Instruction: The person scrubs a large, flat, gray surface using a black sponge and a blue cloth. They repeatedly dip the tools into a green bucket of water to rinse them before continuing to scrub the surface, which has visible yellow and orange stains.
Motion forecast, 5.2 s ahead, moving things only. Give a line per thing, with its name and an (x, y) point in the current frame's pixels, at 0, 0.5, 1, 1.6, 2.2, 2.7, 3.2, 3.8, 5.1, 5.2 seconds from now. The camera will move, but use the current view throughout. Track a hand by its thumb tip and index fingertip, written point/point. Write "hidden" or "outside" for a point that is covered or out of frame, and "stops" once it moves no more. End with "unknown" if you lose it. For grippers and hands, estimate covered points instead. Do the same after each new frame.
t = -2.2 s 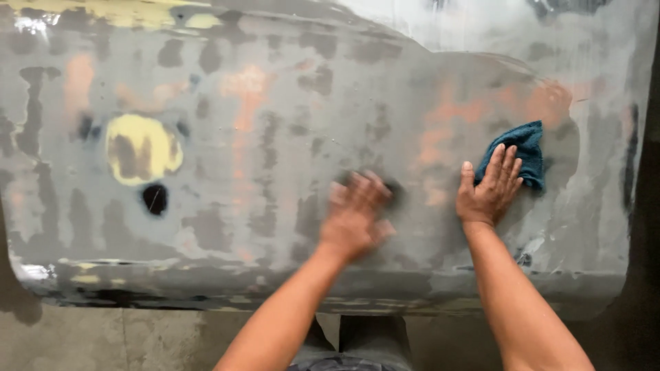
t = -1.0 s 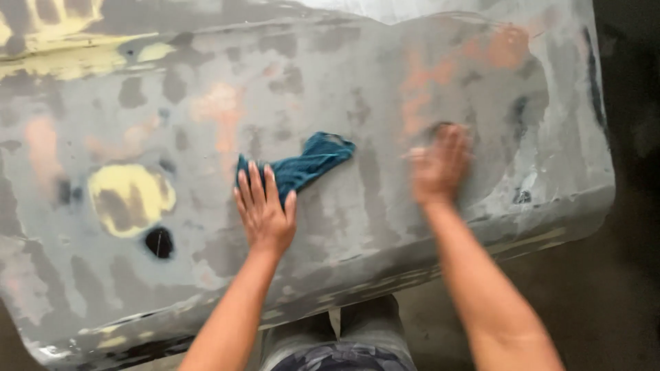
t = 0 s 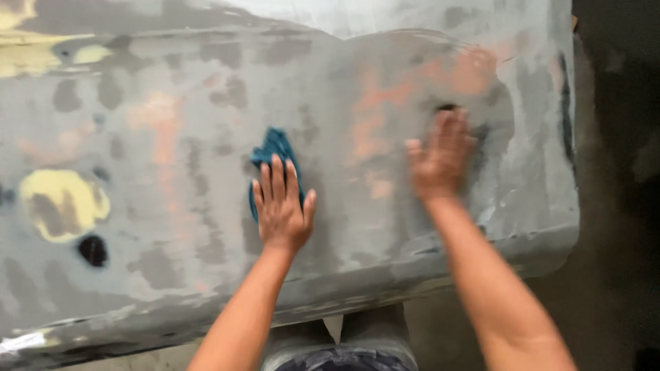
blue cloth: (273, 165) (357, 135) (196, 182) (192, 102) (349, 79) (152, 164) (154, 164) (160, 166) (508, 190) (517, 197)
black sponge block: (447, 114) (503, 115) (377, 192) (456, 75) (481, 84) (241, 122) (303, 110) (254, 219) (554, 186) (559, 183)
left hand: (314, 196)/(291, 163) (392, 188)/(375, 145) (253, 197)/(210, 179) (251, 123)/(207, 96) (357, 137)/(353, 91) (204, 190)/(168, 169) (205, 190)/(170, 168) (212, 190)/(176, 166) (536, 236)/(538, 200) (529, 245)/(539, 213)
right hand: (413, 143)/(444, 112) (470, 140)/(500, 110) (385, 224)/(375, 198) (406, 122)/(420, 86) (455, 104)/(486, 81) (256, 166)/(245, 125) (293, 156)/(297, 122) (253, 267)/(251, 224) (553, 214)/(552, 186) (551, 209)/(556, 180)

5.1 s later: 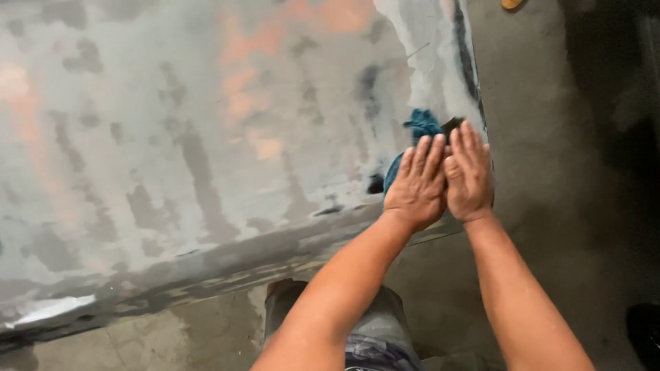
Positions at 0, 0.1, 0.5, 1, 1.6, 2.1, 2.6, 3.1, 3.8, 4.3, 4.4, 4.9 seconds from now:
blue cloth: (416, 141) (424, 148) (192, 201) (187, 205) (189, 206) (306, 114) outside outside (132, 114) (127, 111) (129, 113) (130, 117)
black sponge block: (454, 130) (459, 126) (302, 224) (343, 173) (280, 192) (438, 129) (457, 92) (379, 136) (258, 119) (250, 106) (279, 158) (258, 110)
left hand: (448, 188)/(445, 148) (441, 198)/(447, 162) (241, 231)/(210, 205) (235, 229)/(200, 207) (236, 234)/(203, 209) (354, 153)/(332, 112) outside (420, 6)/outside (189, 122)/(141, 118) stops
right hand: (451, 159)/(456, 131) (449, 155)/(461, 124) (304, 263)/(302, 228) (321, 209)/(338, 174) (273, 233)/(281, 194) (412, 160)/(446, 128) (427, 135)/(458, 92) (374, 178)/(369, 131) (287, 150)/(262, 109) (292, 129)/(270, 76) (316, 180)/(279, 156) (302, 148)/(266, 112)

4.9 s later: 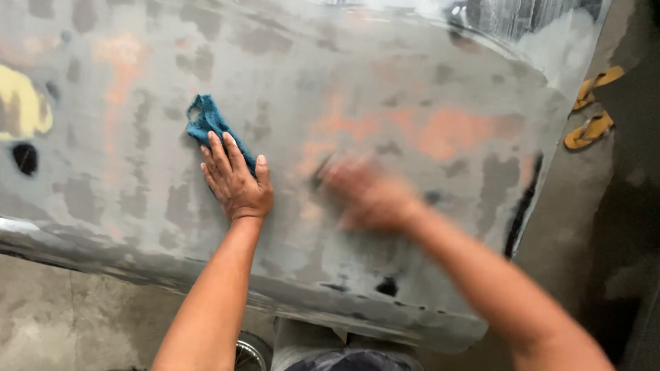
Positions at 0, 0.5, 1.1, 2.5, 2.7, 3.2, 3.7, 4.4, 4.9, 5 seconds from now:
blue cloth: (213, 128) (320, 73) (440, 168) (291, 113) (290, 113) (287, 115) (288, 114) (290, 113) (289, 112) (288, 120)
black sponge block: (325, 172) (408, 221) (518, 202) (404, 234) (536, 130) (501, 108) (416, 94) (439, 62) (517, 106) (509, 126)
left hand: (261, 157)/(223, 133) (372, 118)/(339, 75) (417, 213)/(438, 179) (330, 156)/(299, 122) stops
right hand: (346, 223)/(331, 178) (394, 264)/(411, 223) (473, 233)/(514, 204) (416, 279)/(409, 237) (483, 167)/(527, 133) (449, 151)/(488, 118) (391, 146)/(414, 100) (413, 115)/(426, 72) (478, 154)/(513, 112) (461, 173)/(505, 135)

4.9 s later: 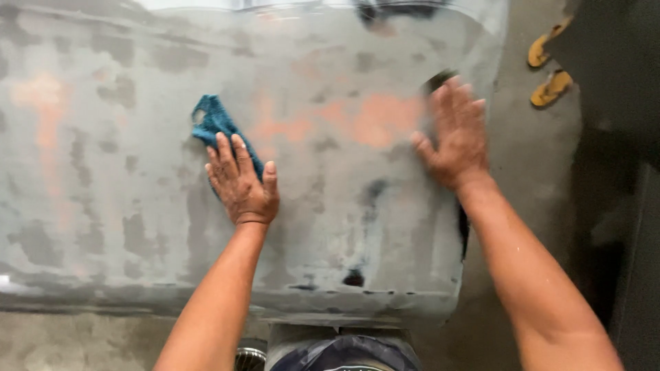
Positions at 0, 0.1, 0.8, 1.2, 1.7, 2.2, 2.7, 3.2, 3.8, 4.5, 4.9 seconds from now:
blue cloth: (219, 128) (219, 136) (226, 131) (274, 134) (440, 261) (110, 245) (132, 248) (177, 242) (342, 241) (157, 239) (25, 207)
black sponge block: (441, 85) (435, 106) (392, 248) (380, 193) (466, 295) (305, 268) (410, 299) (435, 294) (448, 274) (371, 256) (123, 279)
left hand: (272, 166)/(235, 140) (272, 165)/(234, 139) (278, 161)/(238, 134) (314, 174)/(286, 137) (426, 302)/(451, 277) (154, 270)/(126, 247) (180, 271)/(149, 245) (223, 269)/(195, 240) (367, 286)/(358, 254) (187, 271)/(164, 246) (73, 232)/(37, 209)
right hand: (415, 137)/(439, 90) (400, 159)/(433, 115) (397, 281)/(402, 233) (371, 235)/(391, 191) (426, 315)/(461, 295) (282, 292)/(305, 268) (369, 294)/(407, 298) (382, 300)/(416, 285) (423, 306)/(450, 275) (345, 280)/(374, 255) (131, 319)/(122, 282)

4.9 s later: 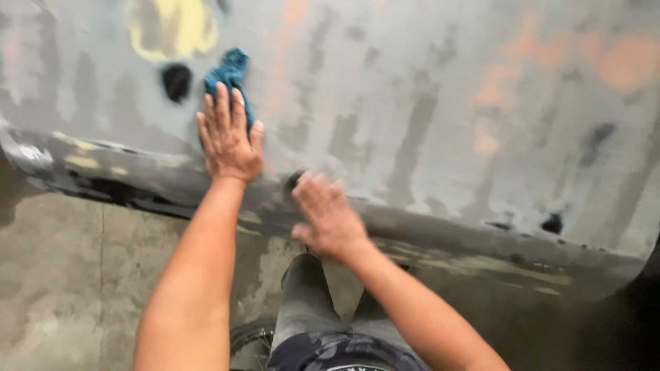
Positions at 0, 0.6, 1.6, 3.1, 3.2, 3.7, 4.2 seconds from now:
blue cloth: (228, 85) (210, 48) (207, 28) outside outside outside outside
black sponge block: (298, 185) (265, 170) (299, 93) outside outside outside outside
left hand: (260, 125)/(234, 91) (247, 96)/(220, 60) (248, 79)/(218, 44) outside (449, 7)/outside outside (240, 11)/outside
right hand: (295, 231)/(299, 188) (292, 209)/(281, 166) (321, 135)/(305, 100) (433, 5)/outside (442, 2)/outside (432, 8)/outside (288, 45)/outside

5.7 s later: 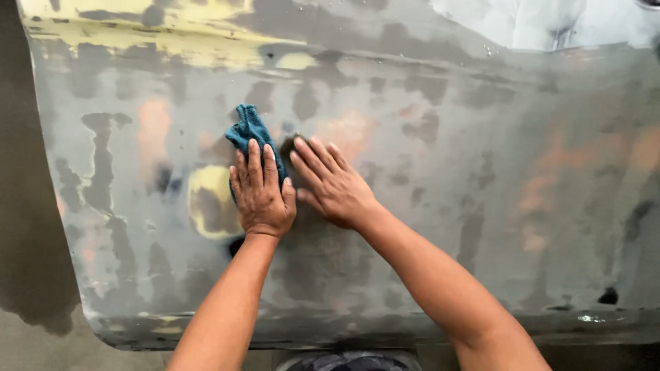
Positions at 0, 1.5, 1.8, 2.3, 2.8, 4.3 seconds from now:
blue cloth: (254, 137) (411, 246) (392, 297) (466, 206) (309, 260) (447, 177)
black sponge block: (293, 149) (492, 148) (366, 182) (338, 177) (214, 227) (348, 197)
left hand: (288, 181)/(265, 146) (418, 295)/(423, 259) (325, 274)/(319, 249) (372, 206)/(360, 169) (257, 246)/(233, 214) (355, 236)/(355, 190)
right hand: (300, 196)/(296, 154) (481, 167)/(493, 143) (348, 242)/(350, 206) (453, 198)/(486, 174) (313, 303)/(290, 281) (417, 175)/(445, 152)

